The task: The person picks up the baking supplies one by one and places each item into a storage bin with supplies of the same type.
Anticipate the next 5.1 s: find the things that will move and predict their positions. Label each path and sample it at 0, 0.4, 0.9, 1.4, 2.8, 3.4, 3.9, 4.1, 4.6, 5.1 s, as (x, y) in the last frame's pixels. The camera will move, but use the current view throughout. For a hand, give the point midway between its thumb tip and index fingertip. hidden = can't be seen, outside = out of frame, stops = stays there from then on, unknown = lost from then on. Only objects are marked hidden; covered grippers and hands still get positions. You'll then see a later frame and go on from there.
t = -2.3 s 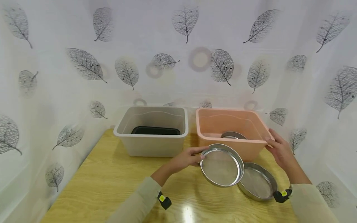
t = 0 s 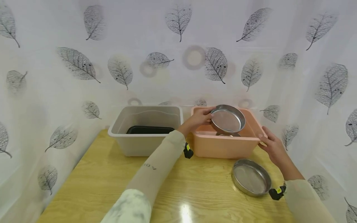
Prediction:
round metal flour sieve: (228, 120) (230, 124) (229, 128) (227, 131) (231, 134) stops
left hand: (215, 111) (221, 115) (222, 120) (223, 123) (225, 119) (228, 132) (230, 150) (230, 156) (236, 165) (242, 170)

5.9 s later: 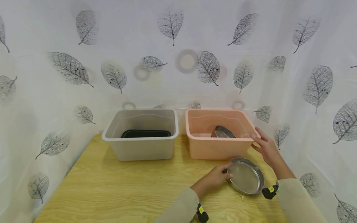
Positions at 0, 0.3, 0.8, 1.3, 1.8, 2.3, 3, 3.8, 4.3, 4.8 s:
round metal flour sieve: (245, 176) (239, 173) (234, 172) (233, 170) (233, 163) (230, 148) (228, 133) (227, 122) (226, 128) (225, 130)
left hand: (233, 168) (229, 166) (221, 165) (219, 161) (218, 153) (216, 139) (215, 125) (216, 117) (217, 122) (217, 125)

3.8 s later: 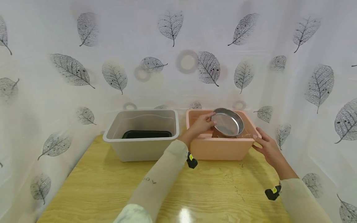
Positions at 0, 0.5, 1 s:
round metal flour sieve: (228, 123) (226, 128) (225, 130)
left hand: (217, 117) (218, 123) (218, 125)

